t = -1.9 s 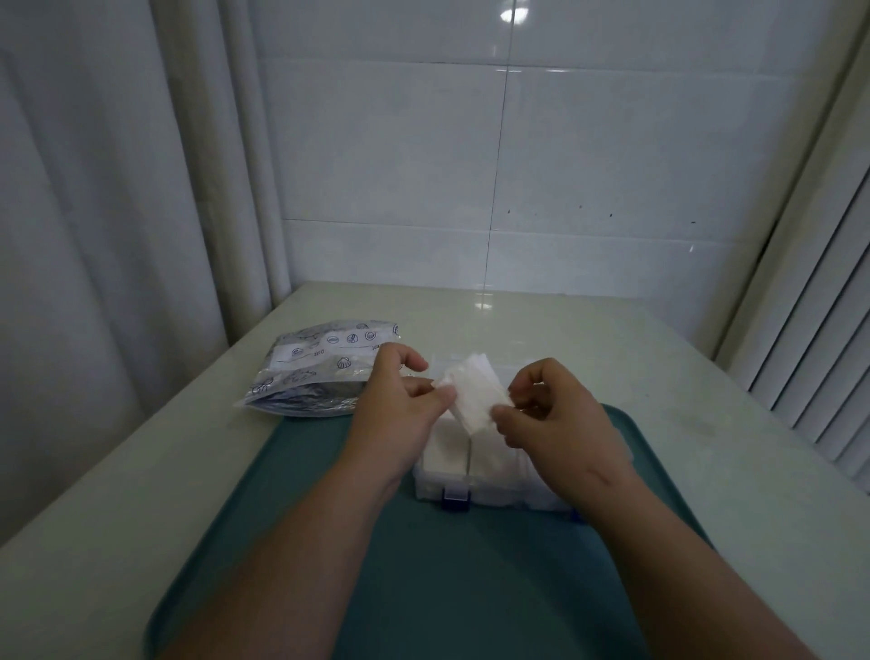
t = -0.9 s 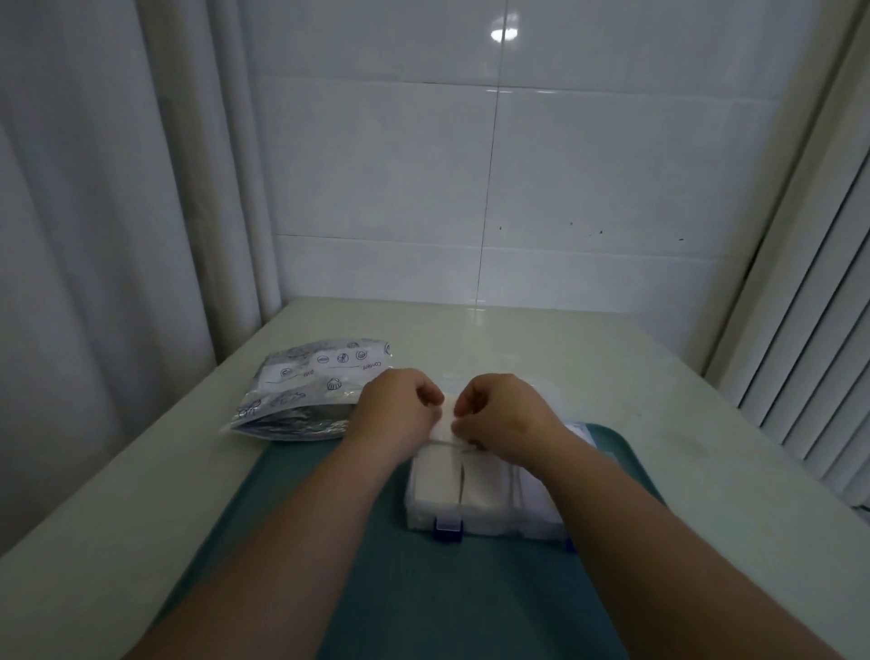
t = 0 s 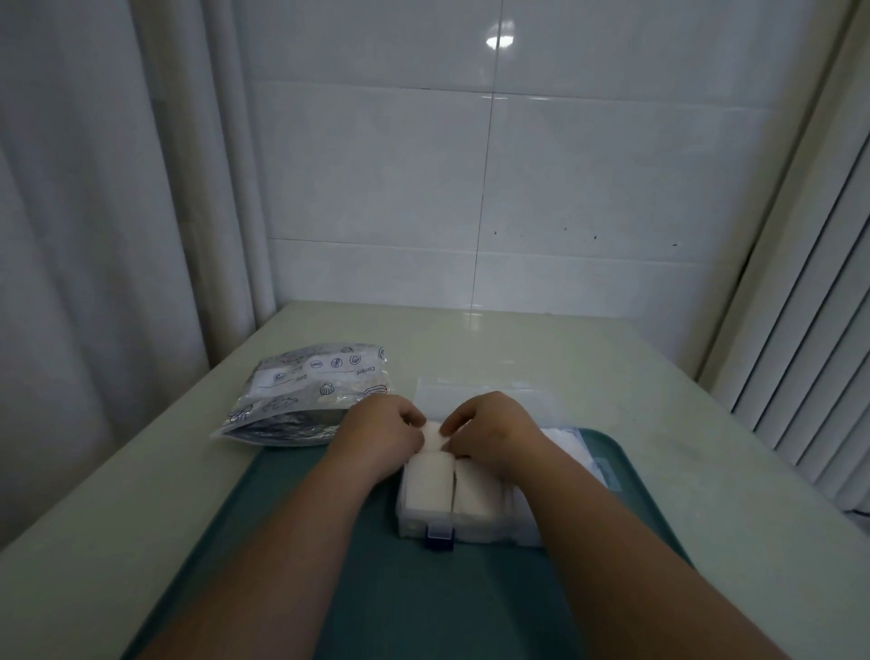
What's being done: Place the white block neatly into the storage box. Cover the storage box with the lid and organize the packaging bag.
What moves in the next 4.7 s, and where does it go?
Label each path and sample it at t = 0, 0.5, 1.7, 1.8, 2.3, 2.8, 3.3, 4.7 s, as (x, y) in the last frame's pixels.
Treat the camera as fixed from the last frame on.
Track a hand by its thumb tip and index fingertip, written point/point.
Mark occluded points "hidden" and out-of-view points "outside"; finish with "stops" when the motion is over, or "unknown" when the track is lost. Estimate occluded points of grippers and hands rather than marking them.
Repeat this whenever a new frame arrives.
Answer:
white cotton pad block: (434, 437) (433, 442) (415, 461) (415, 461) (415, 461) (415, 461) (415, 461) hidden
clear plastic storage box with hinged lid and blue latches: (495, 486) (495, 486) (495, 492) (493, 501) (482, 505) (476, 488) (471, 482) (481, 461)
left hand: (415, 431)/(427, 413) (420, 435)/(431, 421) (402, 419)/(418, 418) (396, 425)/(411, 422) (375, 403)/(385, 410) (384, 416)/(392, 414) (395, 428)/(404, 426) (439, 505)/(423, 444)
right hand: (447, 442)/(443, 428) (445, 446)/(445, 436) (571, 420)/(569, 434) (567, 427)/(565, 439) (574, 412)/(556, 417) (568, 420)/(552, 424) (542, 457)/(542, 434) (509, 522)/(536, 448)

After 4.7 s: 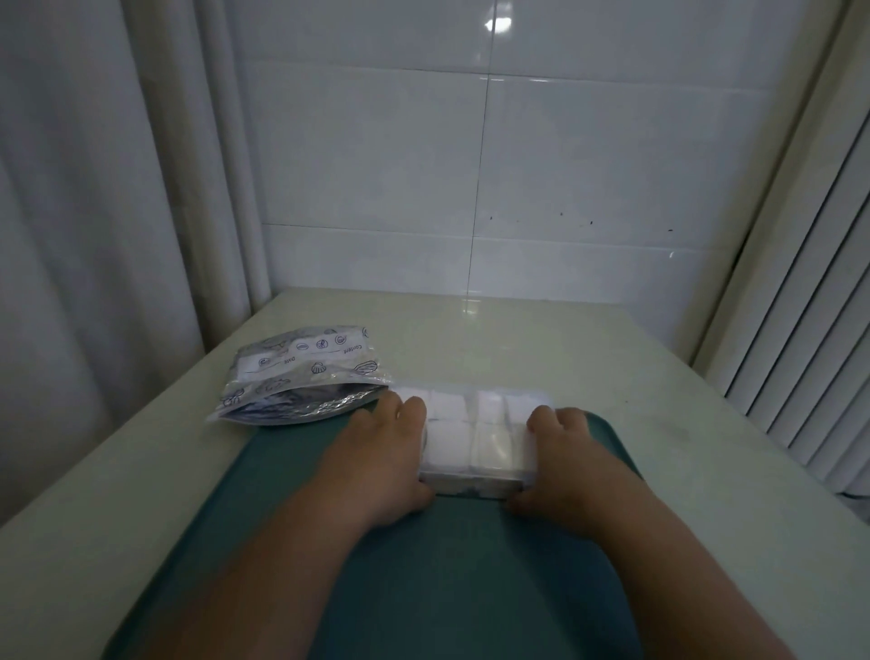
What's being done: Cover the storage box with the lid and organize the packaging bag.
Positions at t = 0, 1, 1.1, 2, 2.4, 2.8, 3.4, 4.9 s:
clear plastic storage box with hinged lid and blue latches: (473, 440) (470, 437) (468, 439) (468, 442) (470, 441) (516, 444) (508, 457) (508, 457)
shiny printed zip packaging bag: (302, 374) (302, 374) (302, 374) (302, 374) (302, 374) (302, 374) (301, 367) (420, 385)
left hand: (432, 483)/(416, 424) (439, 470)/(415, 428) (440, 461)/(415, 418) (415, 443)/(420, 436) (397, 446)/(407, 416) (459, 476)/(450, 414) (373, 432)/(356, 415) (353, 344)/(370, 333)
right hand: (500, 498)/(528, 428) (500, 472)/(519, 437) (513, 472)/(522, 424) (512, 459)/(524, 430) (478, 455)/(477, 410) (527, 430)/(539, 450) (520, 407)/(518, 408) (522, 407)/(530, 419)

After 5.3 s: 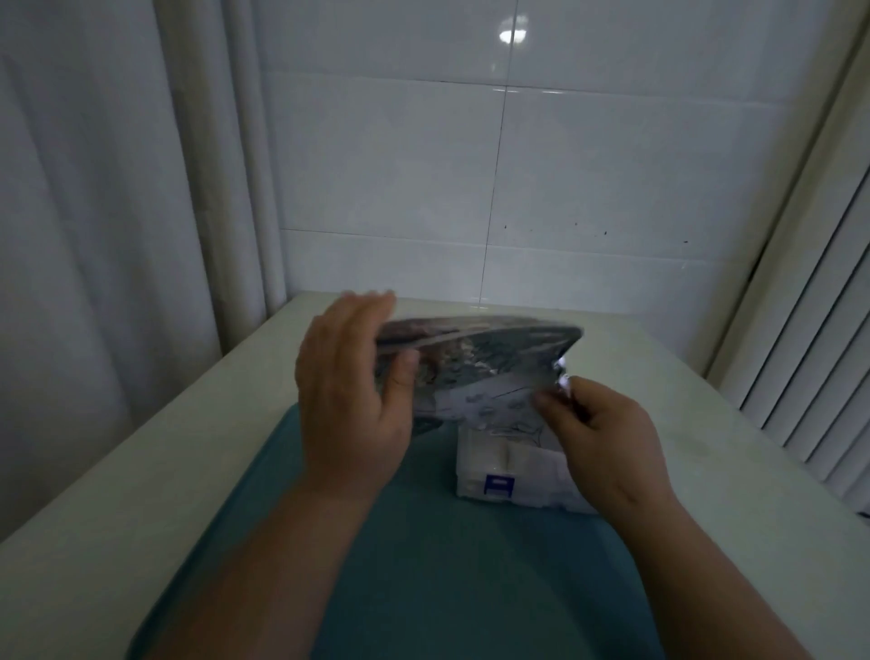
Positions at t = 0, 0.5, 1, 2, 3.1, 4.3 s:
shiny printed zip packaging bag: (469, 372) (500, 358) (495, 371) (484, 383) (362, 392) (350, 423)
left hand: (405, 344)/(388, 300) (395, 350)/(369, 343) (385, 367)/(412, 355) (374, 390)/(402, 351) (263, 385)/(291, 352) (338, 379)/(340, 363)
right hand: (538, 395)/(551, 430) (570, 376)/(574, 412) (591, 390)/(578, 381) (581, 393)/(576, 377) (448, 391)/(443, 375) (435, 399)/(429, 386)

